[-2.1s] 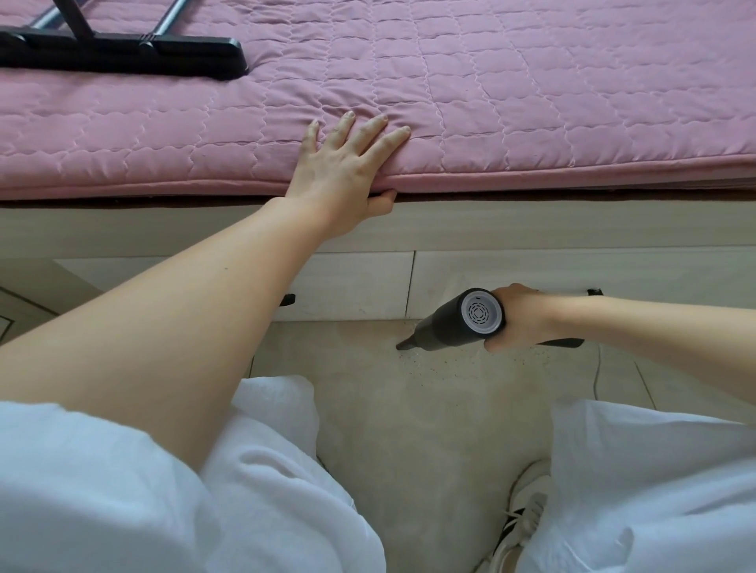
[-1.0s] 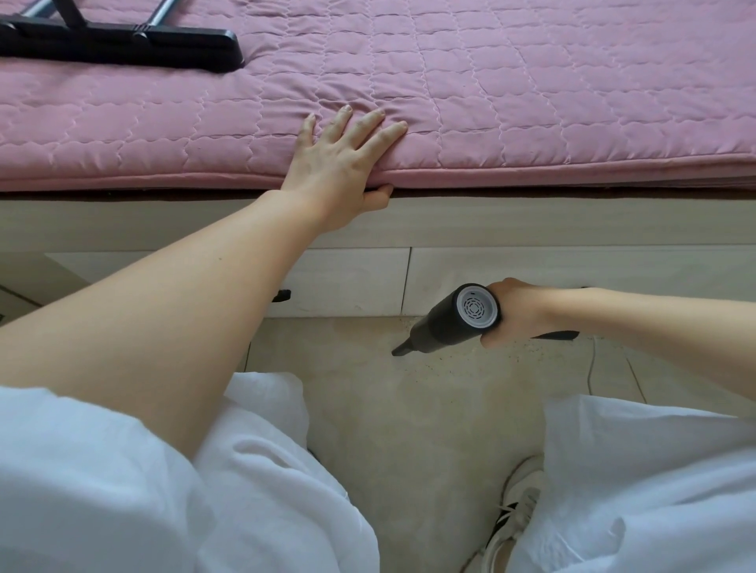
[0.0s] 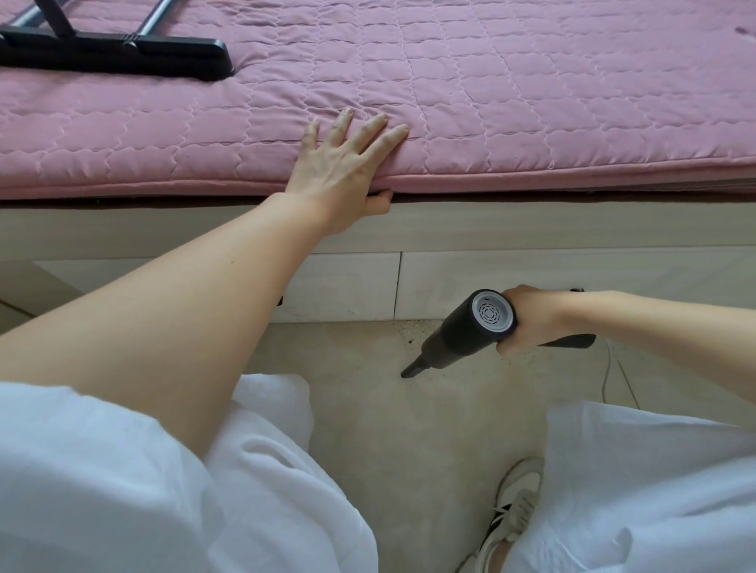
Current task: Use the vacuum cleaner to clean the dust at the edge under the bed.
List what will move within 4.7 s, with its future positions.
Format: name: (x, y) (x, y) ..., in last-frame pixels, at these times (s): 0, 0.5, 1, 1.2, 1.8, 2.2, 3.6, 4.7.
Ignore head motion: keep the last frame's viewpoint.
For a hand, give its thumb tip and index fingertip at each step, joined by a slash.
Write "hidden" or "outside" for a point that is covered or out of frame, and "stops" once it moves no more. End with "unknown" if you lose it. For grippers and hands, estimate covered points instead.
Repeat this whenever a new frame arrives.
black handheld vacuum cleaner: (471, 327) (450, 330) (474, 331) (480, 335) (473, 318) (458, 313) (434, 316) (477, 311)
left hand: (389, 191)/(400, 118) (389, 191)/(400, 120) (389, 192)/(400, 120) (388, 191)/(399, 119) (389, 191)/(400, 120) (390, 192)/(399, 120) (390, 191)/(399, 118) (405, 191)/(418, 121)
right hand: (502, 347)/(506, 330) (480, 347)/(481, 330) (504, 347)/(502, 330) (510, 351)/(503, 333) (506, 337)/(505, 321) (488, 331)/(477, 314) (462, 336)/(437, 306) (504, 335)/(492, 313)

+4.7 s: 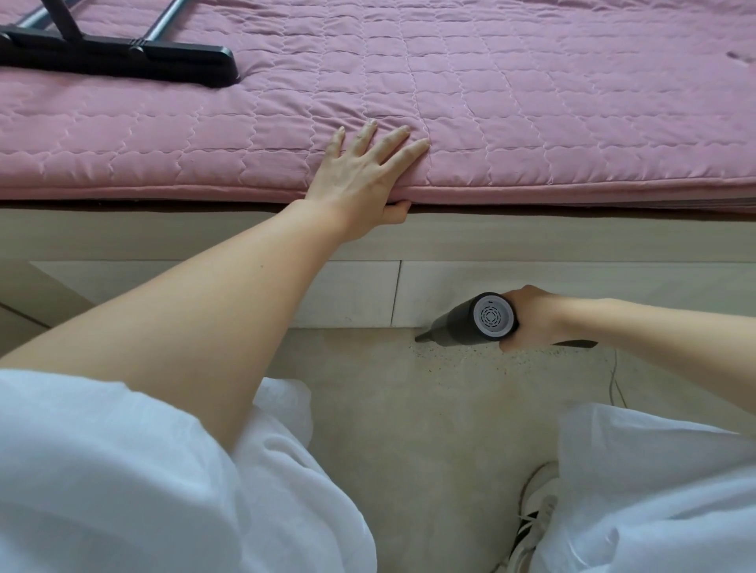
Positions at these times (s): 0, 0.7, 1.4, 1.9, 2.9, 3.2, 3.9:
black handheld vacuum cleaner: (475, 321) (475, 319) (479, 323) (493, 329) (495, 326) (514, 331) (534, 348)
left hand: (406, 201)/(421, 134) (406, 201)/(421, 134) (405, 202)/(420, 133) (405, 202)/(420, 135) (418, 199)/(431, 133) (458, 205)/(476, 141) (464, 212)/(481, 140)
right hand: (502, 345)/(490, 324) (502, 341)/(498, 326) (505, 346)/(500, 327) (522, 350)/(515, 330) (526, 343)/(514, 325) (547, 348)/(535, 329) (569, 364)/(559, 348)

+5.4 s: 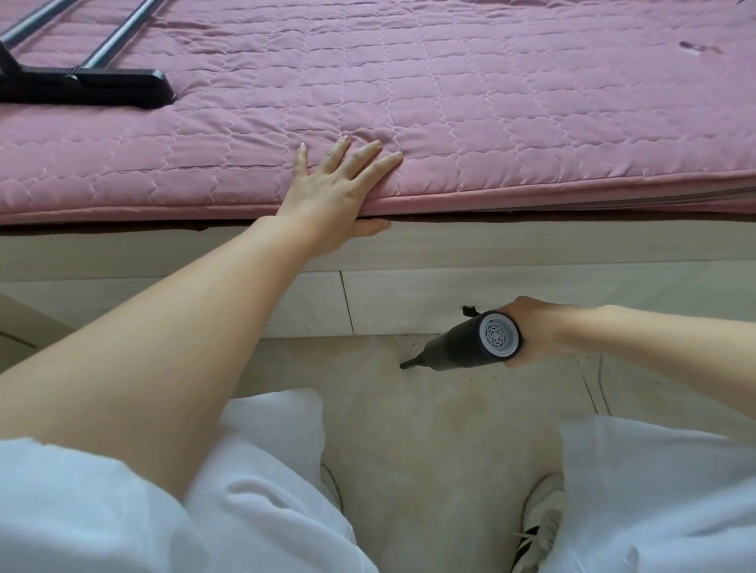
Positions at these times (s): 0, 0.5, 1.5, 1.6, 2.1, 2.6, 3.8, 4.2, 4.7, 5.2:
black handheld vacuum cleaner: (476, 343) (459, 337) (434, 344) (433, 344) (469, 341) (492, 339) (484, 337) (503, 339) (479, 331) (479, 335)
left hand: (389, 218)/(395, 145) (389, 219)/(395, 144) (390, 219)/(395, 144) (389, 219)/(394, 143) (389, 222)/(402, 140) (413, 223)/(432, 143) stops
right hand: (508, 361)/(493, 343) (485, 362)/(464, 333) (463, 362)/(447, 342) (462, 362)/(445, 342) (496, 363)/(476, 333) (518, 359)/(496, 335) (515, 359)/(506, 341) (535, 364)/(533, 345) (511, 354)/(509, 339) (510, 358)/(507, 342)

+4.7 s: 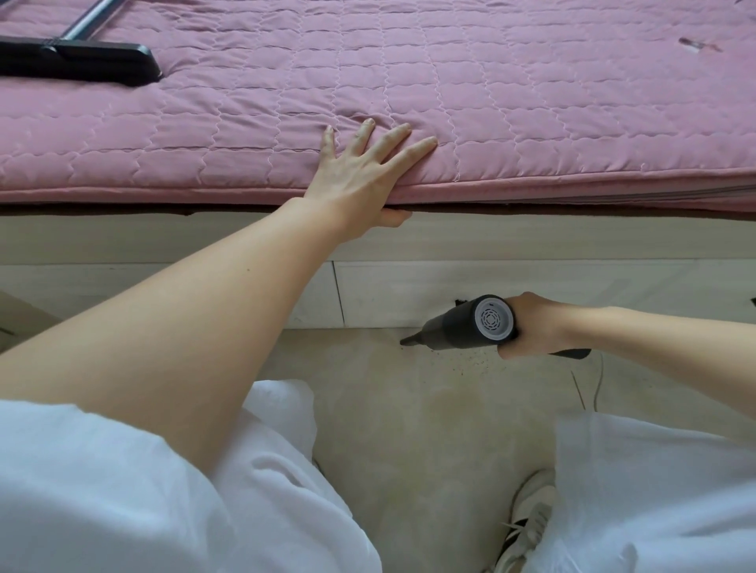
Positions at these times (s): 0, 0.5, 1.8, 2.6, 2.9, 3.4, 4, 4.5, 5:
black handheld vacuum cleaner: (471, 325) (472, 329) (483, 342) (523, 338) (522, 326) (521, 316) (530, 329) (515, 327) (508, 332)
left hand: (408, 211)/(427, 131) (407, 211)/(427, 131) (406, 212)/(428, 130) (419, 216)/(442, 128) (450, 218)/(475, 126) (466, 217)/(478, 125) (466, 218)/(471, 133) (467, 214)/(474, 125) (466, 213)/(474, 125)
right hand: (503, 348)/(502, 333) (502, 352)/(500, 336) (516, 363)/(515, 348) (561, 357)/(555, 339) (554, 344)/(544, 325) (553, 337)/(539, 317) (563, 348)/(537, 327) (546, 347)/(514, 317) (536, 350)/(518, 327)

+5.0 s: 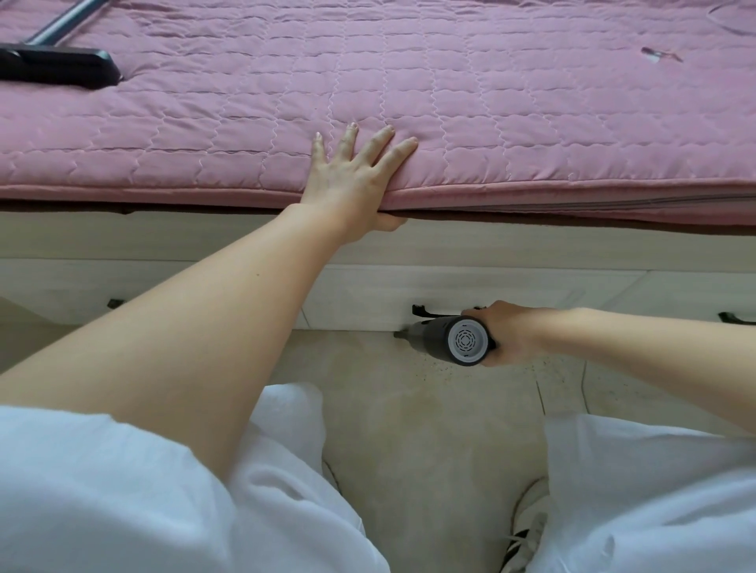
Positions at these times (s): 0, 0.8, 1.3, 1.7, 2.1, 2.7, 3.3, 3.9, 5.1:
black handheld vacuum cleaner: (451, 338) (476, 335) (475, 331) (485, 332) (493, 332) (489, 333) (488, 334) (497, 343) (517, 333)
left hand: (404, 218)/(409, 131) (404, 219)/(408, 132) (405, 219)/(408, 132) (404, 220)/(407, 132) (397, 224)/(408, 134) (405, 228)/(424, 138) stops
right hand: (476, 358)/(462, 333) (502, 360)/(486, 338) (500, 355)/(486, 333) (515, 357)/(508, 336) (525, 355)/(521, 337) (519, 355)/(516, 338) (522, 357)/(520, 342) (532, 364)/(531, 348) (550, 355)/(548, 342)

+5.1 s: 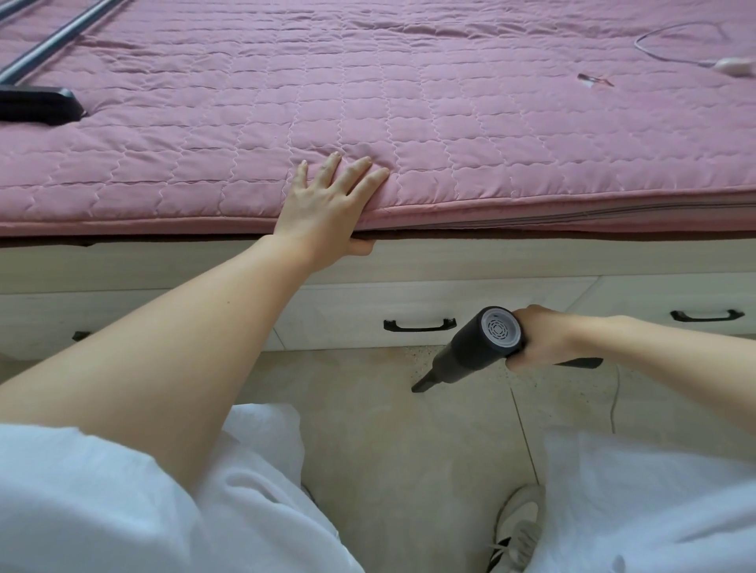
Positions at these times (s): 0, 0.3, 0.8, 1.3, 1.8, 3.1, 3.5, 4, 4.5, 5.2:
black handheld vacuum cleaner: (480, 343) (475, 341) (462, 338) (448, 345) (454, 348) (503, 345) (490, 340) (499, 344) (492, 347) (506, 346)
left hand: (367, 246)/(378, 164) (367, 246)/(378, 164) (368, 245)/(379, 165) (367, 246)/(378, 163) (389, 246)/(421, 164) (401, 245)/(432, 168) stops
right hand: (511, 362)/(508, 349) (507, 361)/(503, 349) (488, 359)/(468, 338) (470, 368)/(452, 339) (481, 369)/(465, 347) (533, 364)/(532, 351) (520, 364)/(504, 342) (529, 366)/(528, 353) (521, 368)/(520, 353) (539, 368)/(533, 352)

